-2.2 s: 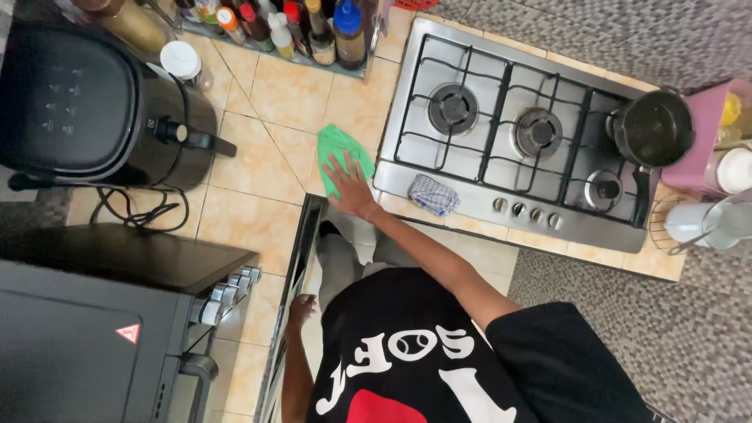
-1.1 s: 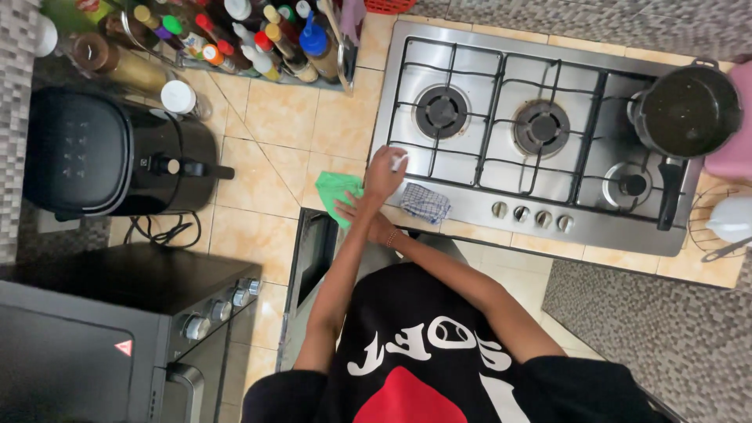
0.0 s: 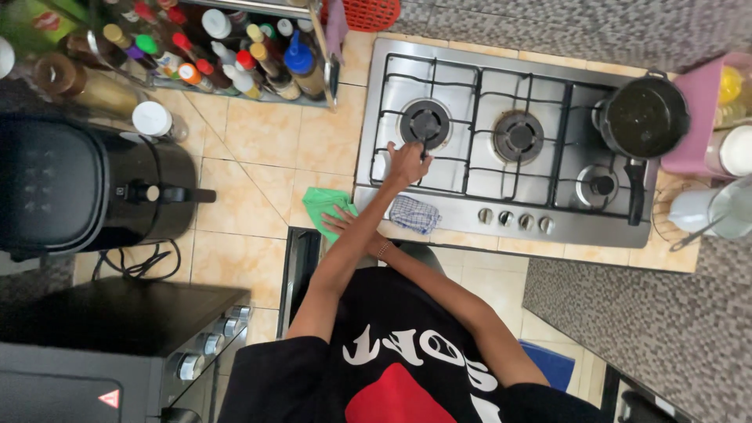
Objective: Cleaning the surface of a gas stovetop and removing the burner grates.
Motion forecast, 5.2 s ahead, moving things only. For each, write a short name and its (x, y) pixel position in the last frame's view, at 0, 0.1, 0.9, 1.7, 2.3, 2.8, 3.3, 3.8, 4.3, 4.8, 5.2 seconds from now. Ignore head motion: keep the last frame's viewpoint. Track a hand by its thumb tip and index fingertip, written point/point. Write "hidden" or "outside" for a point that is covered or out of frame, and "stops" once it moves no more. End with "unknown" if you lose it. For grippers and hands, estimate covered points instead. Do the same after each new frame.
green cleaning cloth: (327, 209) (326, 207) (338, 206) (453, 185) (402, 165) (411, 160) (400, 165) (386, 118) (403, 68) (439, 79) (419, 51)
black metal burner grate: (424, 123) (426, 121) (446, 70) (421, 146) (352, 187) (335, 189) (325, 195) (315, 205) (306, 206) (308, 217) (310, 203)
left hand: (432, 157)/(424, 155) (433, 154)/(423, 153) (421, 89)/(426, 98) (387, 189)/(390, 178) (336, 250)/(336, 237) (325, 249)/(325, 238) (319, 245)/(319, 235) (315, 253)/(313, 245) stops
right hand: (334, 245)/(320, 220) (333, 248)/(319, 220) (348, 232)/(328, 220) (463, 183)/(454, 170) (392, 189)/(388, 171) (409, 189)/(397, 172) (387, 191)/(386, 171) (373, 121)/(382, 105) (392, 79)/(392, 62) (419, 86)/(427, 72) (419, 66)/(409, 56)

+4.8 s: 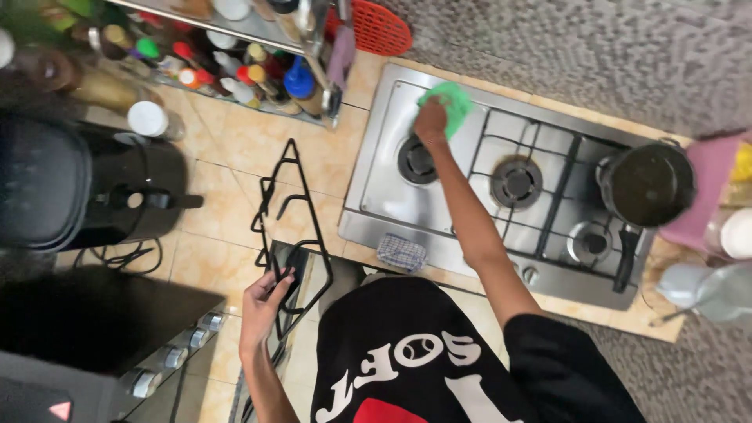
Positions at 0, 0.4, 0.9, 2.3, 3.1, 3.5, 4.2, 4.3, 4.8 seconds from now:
green cleaning cloth: (447, 107) (429, 78) (473, 127) (420, 84) (443, 81) (394, 95) (425, 188) (440, 196) (447, 172)
black metal burner grate: (291, 235) (294, 222) (303, 225) (303, 230) (297, 233) (297, 228) (308, 221) (310, 225) (313, 237)
left hand: (289, 279)/(291, 270) (290, 276)/(292, 265) (299, 271)/(300, 261) (304, 277)/(304, 266) (301, 280)/(300, 270) (301, 276)/(298, 267) (306, 269)/(306, 259) (307, 270)/(307, 259) (315, 286)/(315, 276)
right hand: (425, 112)/(435, 99) (426, 93)/(418, 82) (462, 141)/(457, 119) (409, 103)/(404, 83) (431, 94)/(431, 71) (384, 125)/(379, 100) (426, 220)/(414, 199) (437, 220)/(429, 198) (438, 191)/(442, 178)

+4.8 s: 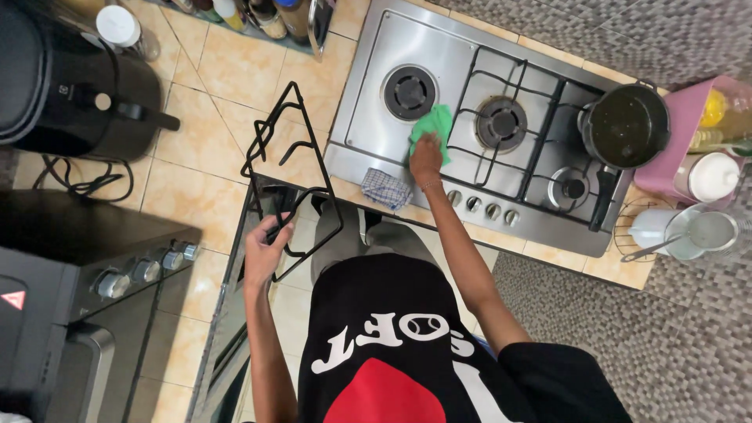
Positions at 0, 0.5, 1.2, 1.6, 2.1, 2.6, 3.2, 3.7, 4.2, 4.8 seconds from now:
green cleaning cloth: (432, 130) (438, 135) (448, 67) (455, 81) (458, 44) (407, 32) (346, 123) (340, 161) (376, 133) (432, 183)
black metal burner grate: (291, 176) (296, 195) (319, 180) (314, 171) (298, 169) (298, 165) (283, 158) (288, 164) (291, 167) (331, 164)
left hand: (291, 226)/(292, 217) (300, 238)/(297, 231) (318, 230)/(317, 220) (315, 223)/(314, 215) (304, 220)/(301, 214) (302, 219)/(300, 212) (294, 211)/(291, 206) (295, 213)/(293, 205) (296, 218)/(295, 210) (326, 218)/(325, 209)
right hand: (421, 150)/(426, 137) (440, 129)/(441, 126) (440, 87)/(435, 61) (448, 108)/(444, 81) (443, 51)/(447, 23) (395, 47)/(387, 21) (358, 154)/(332, 138) (345, 189)/(326, 182) (389, 146)/(384, 132) (429, 208)/(427, 185)

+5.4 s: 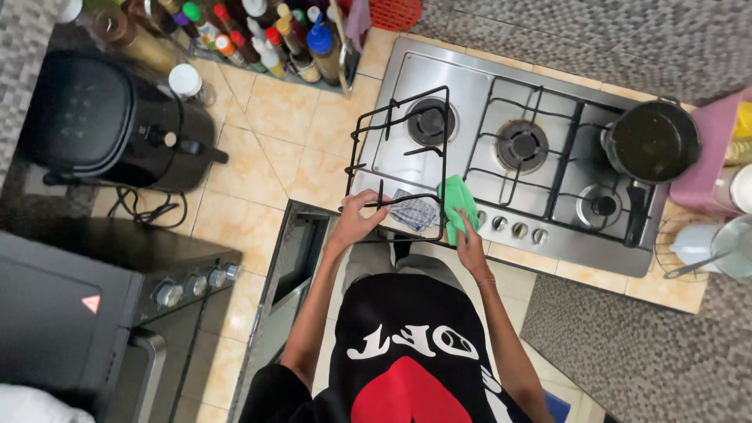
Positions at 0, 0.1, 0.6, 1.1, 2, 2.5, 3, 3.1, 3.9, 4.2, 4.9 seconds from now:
green cleaning cloth: (458, 208) (459, 212) (458, 230) (458, 235) (458, 229) (473, 251) (487, 271) (490, 279) (512, 291) (541, 290) (561, 259)
black metal burner grate: (399, 162) (409, 151) (434, 113) (431, 111) (428, 110) (428, 117) (430, 115) (433, 120) (469, 121) stops
black metal burner grate: (521, 146) (521, 146) (521, 146) (521, 146) (521, 146) (521, 146) (521, 146) (521, 146) (522, 144) (516, 144) (507, 128)
left hand: (388, 209)/(388, 201) (396, 199)/(396, 192) (422, 158)/(422, 153) (426, 151)/(425, 148) (423, 156)/(422, 150) (422, 160)/(419, 153) (419, 158)/(411, 148) (420, 156)/(411, 146) (502, 214)/(496, 176) (498, 208)/(497, 174) (491, 214)/(489, 176)
right hand: (458, 229)/(456, 208) (458, 232)/(460, 212) (456, 250)/(462, 235) (456, 252)/(461, 239) (457, 250)/(463, 236) (476, 270)/(480, 258) (492, 291)/(494, 278) (498, 298)/(500, 284) (520, 309)/(524, 295) (552, 308)/(556, 293) (574, 275)/(572, 259)

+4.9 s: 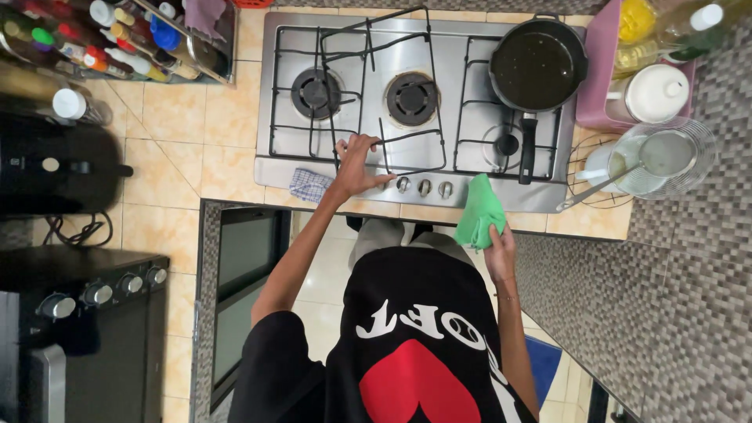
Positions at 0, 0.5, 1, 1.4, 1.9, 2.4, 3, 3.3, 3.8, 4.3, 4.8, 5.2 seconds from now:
green cleaning cloth: (481, 213) (440, 143) (401, 146) (397, 143) (396, 150) (407, 150) (443, 150) (459, 144) (451, 151) (461, 155) (392, 103) (439, 9)
black metal burner grate: (382, 92) (312, 135) (289, 148) (285, 148) (277, 149) (278, 147) (282, 152) (283, 149) (280, 150) (280, 156) (275, 153) (268, 152)
left hand: (393, 182)/(381, 144) (352, 218)/(324, 188) (341, 231)/(311, 202) (341, 233)/(309, 205) (341, 232)/(307, 206) (342, 231)/(308, 206) (344, 230)/(311, 206) (345, 232)/(313, 206) (345, 231)/(311, 207) (347, 236)/(313, 209) (345, 234)/(311, 209) (341, 231)/(306, 208)
right hand: (493, 226)/(492, 211) (438, 155)/(440, 138) (395, 168)/(386, 148) (402, 159)/(386, 145) (407, 164)/(388, 156) (420, 164)/(402, 160) (452, 163)/(437, 156) (464, 141)/(459, 132) (452, 159)/(448, 148) (463, 160)/(461, 151) (399, 89)/(399, 79) (442, 13)/outside

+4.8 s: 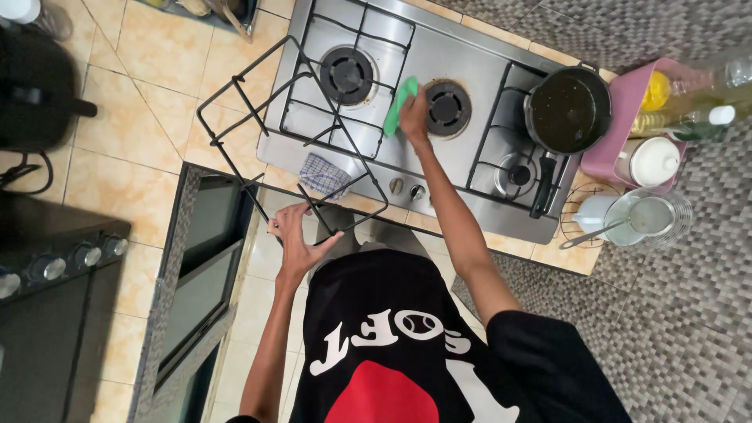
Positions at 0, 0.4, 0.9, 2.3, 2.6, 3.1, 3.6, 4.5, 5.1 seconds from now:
green cleaning cloth: (401, 105) (473, 26) (460, 38) (398, 144) (427, 143) (414, 131) (449, 156) (461, 134) (413, 57)
black metal burner grate: (291, 141) (285, 139) (288, 137) (278, 129) (278, 137) (293, 137) (329, 148) (340, 146) (339, 147)
left hand: (343, 237)/(312, 205) (339, 233)/(308, 203) (345, 226)/(314, 198) (347, 223)/(313, 197) (348, 226)/(315, 201) (356, 230)/(326, 203) (367, 233)/(342, 204) (373, 230)/(349, 199) (375, 231)/(352, 198)
right hand: (411, 93)/(413, 81) (474, 30)/(481, 9) (459, 55)/(456, 39) (404, 163)/(396, 142) (431, 133)/(425, 125) (418, 122)/(416, 114) (452, 179)/(441, 165) (471, 140)/(469, 126) (424, 56)/(412, 36)

